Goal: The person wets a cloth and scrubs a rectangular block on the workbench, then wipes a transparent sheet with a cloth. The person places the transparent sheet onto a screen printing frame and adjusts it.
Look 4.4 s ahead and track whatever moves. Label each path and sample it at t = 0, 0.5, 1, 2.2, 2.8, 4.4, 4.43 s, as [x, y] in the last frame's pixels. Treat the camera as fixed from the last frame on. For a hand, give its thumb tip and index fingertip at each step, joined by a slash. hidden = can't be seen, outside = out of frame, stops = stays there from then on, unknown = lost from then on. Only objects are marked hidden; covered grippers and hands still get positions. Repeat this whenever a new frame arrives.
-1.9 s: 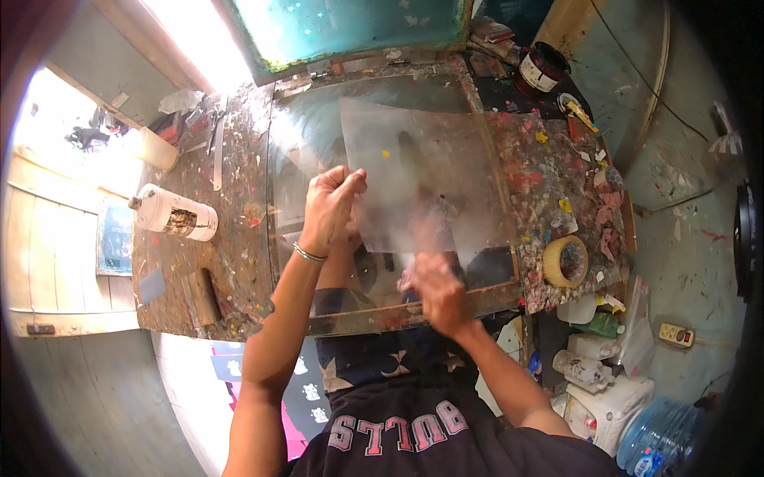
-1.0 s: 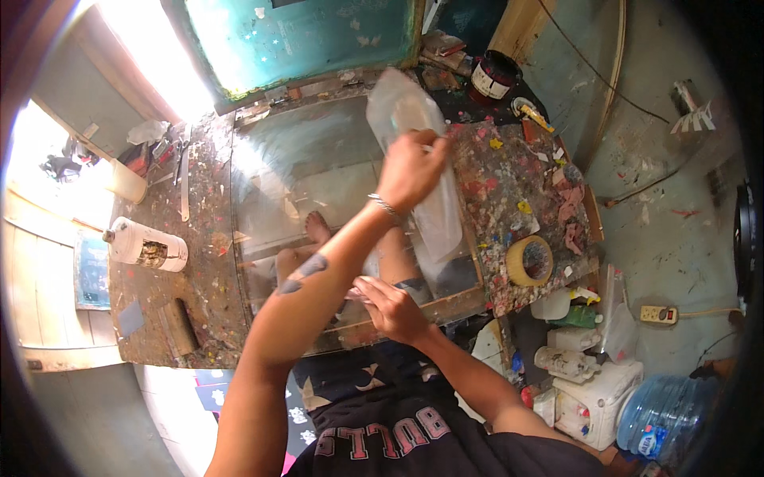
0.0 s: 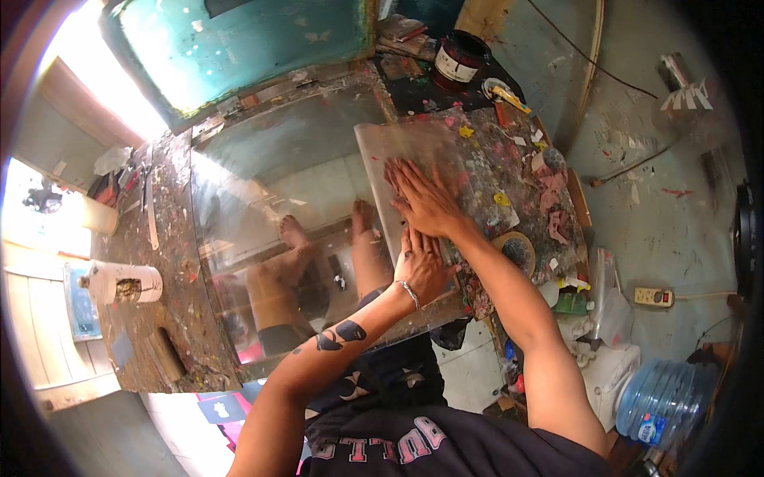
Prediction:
transparent plastic sheet: [415, 185] [416, 188] [384, 200] [343, 212] [358, 211] stops
small pinkish cloth: [396, 181] [416, 180] [505, 135] hidden hidden hidden hidden
left hand: [457, 267]/[432, 227] [457, 265]/[430, 221] [392, 262]/[376, 218] [316, 304]/[299, 273] [303, 294]/[291, 267] [297, 275]/[275, 238] [299, 275]/[277, 238]
right hand: [393, 203]/[396, 168] [416, 195]/[418, 165] [514, 139]/[514, 125] [312, 263]/[310, 220] [334, 189]/[340, 160] [504, 200]/[502, 197] [506, 201]/[505, 198]

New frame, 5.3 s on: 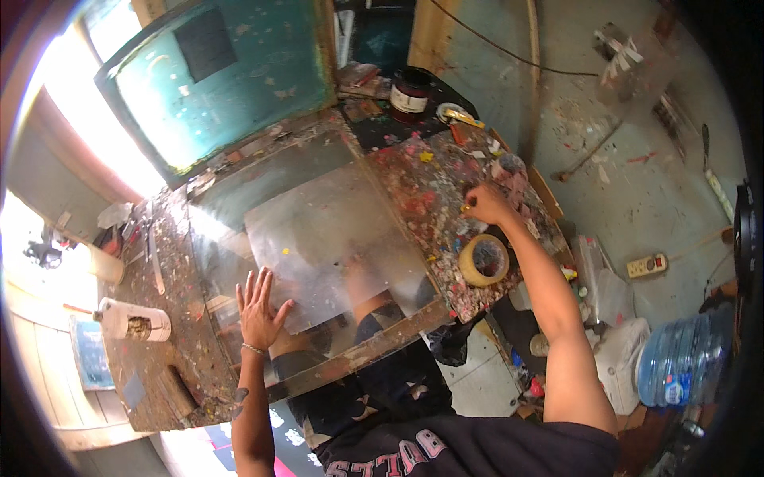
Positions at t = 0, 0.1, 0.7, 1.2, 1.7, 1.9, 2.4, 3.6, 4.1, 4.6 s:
transparent plastic sheet: [332, 244] [332, 244] [332, 244] [332, 244] [332, 244] [332, 244] [332, 244] [348, 238] [402, 217] [404, 214]
left hand: [293, 301]/[269, 271] [294, 300]/[270, 270] [293, 304]/[269, 274] [291, 305]/[269, 274] [293, 305]/[269, 274] [294, 303]/[271, 274] [296, 302]/[273, 272] [297, 301]/[272, 270] [337, 286]/[312, 253] [347, 282]/[320, 249]
right hand: [468, 211]/[472, 202] [466, 199]/[467, 188] [434, 160]/[434, 162] [435, 159]/[433, 160] [433, 156]/[435, 150] [437, 161]/[441, 155] [442, 156]/[443, 157] [459, 179]/[470, 178] [493, 169]/[496, 167] [496, 194]/[494, 187]

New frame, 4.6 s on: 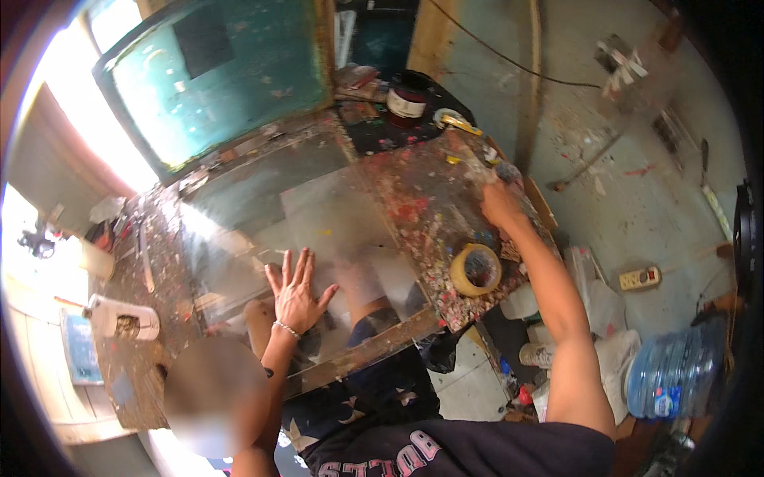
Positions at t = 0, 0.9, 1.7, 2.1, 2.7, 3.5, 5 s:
transparent plastic sheet: [394, 221] [402, 218] [398, 226] [390, 236] [406, 242] [434, 223] [437, 235]
wooden screen printing frame with teal mesh: [224, 81] [224, 81] [225, 64] [224, 74] [266, 196] [281, 229] [294, 226]
roll of tan tape: [476, 270] [476, 270] [476, 270] [476, 270] [476, 270] [476, 270] [517, 255]
right hand: [487, 201]/[485, 194] [491, 216]/[490, 212] [488, 229]/[489, 223] [488, 230]/[486, 228] [490, 217]/[490, 214] [467, 224]/[467, 199] [528, 251]/[530, 237]

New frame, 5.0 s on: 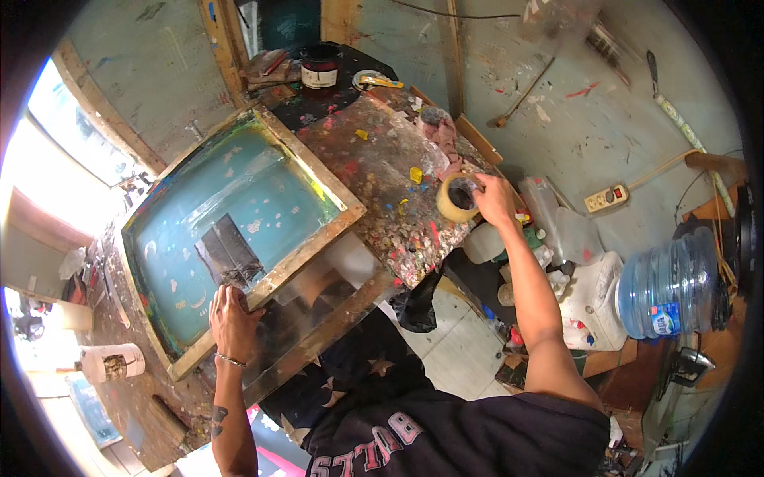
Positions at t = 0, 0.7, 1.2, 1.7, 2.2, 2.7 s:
transparent plastic sheet: [372, 197] [339, 252] [344, 257] [349, 252] [358, 241] [367, 236]
wooden screen printing frame with teal mesh: [233, 227] [208, 239] [215, 241] stops
right hand: [471, 190]/[470, 175] [357, 254]/[352, 218] [356, 250]/[364, 215] [361, 248]/[364, 210] [377, 218]/[370, 187] [378, 221]/[372, 189]

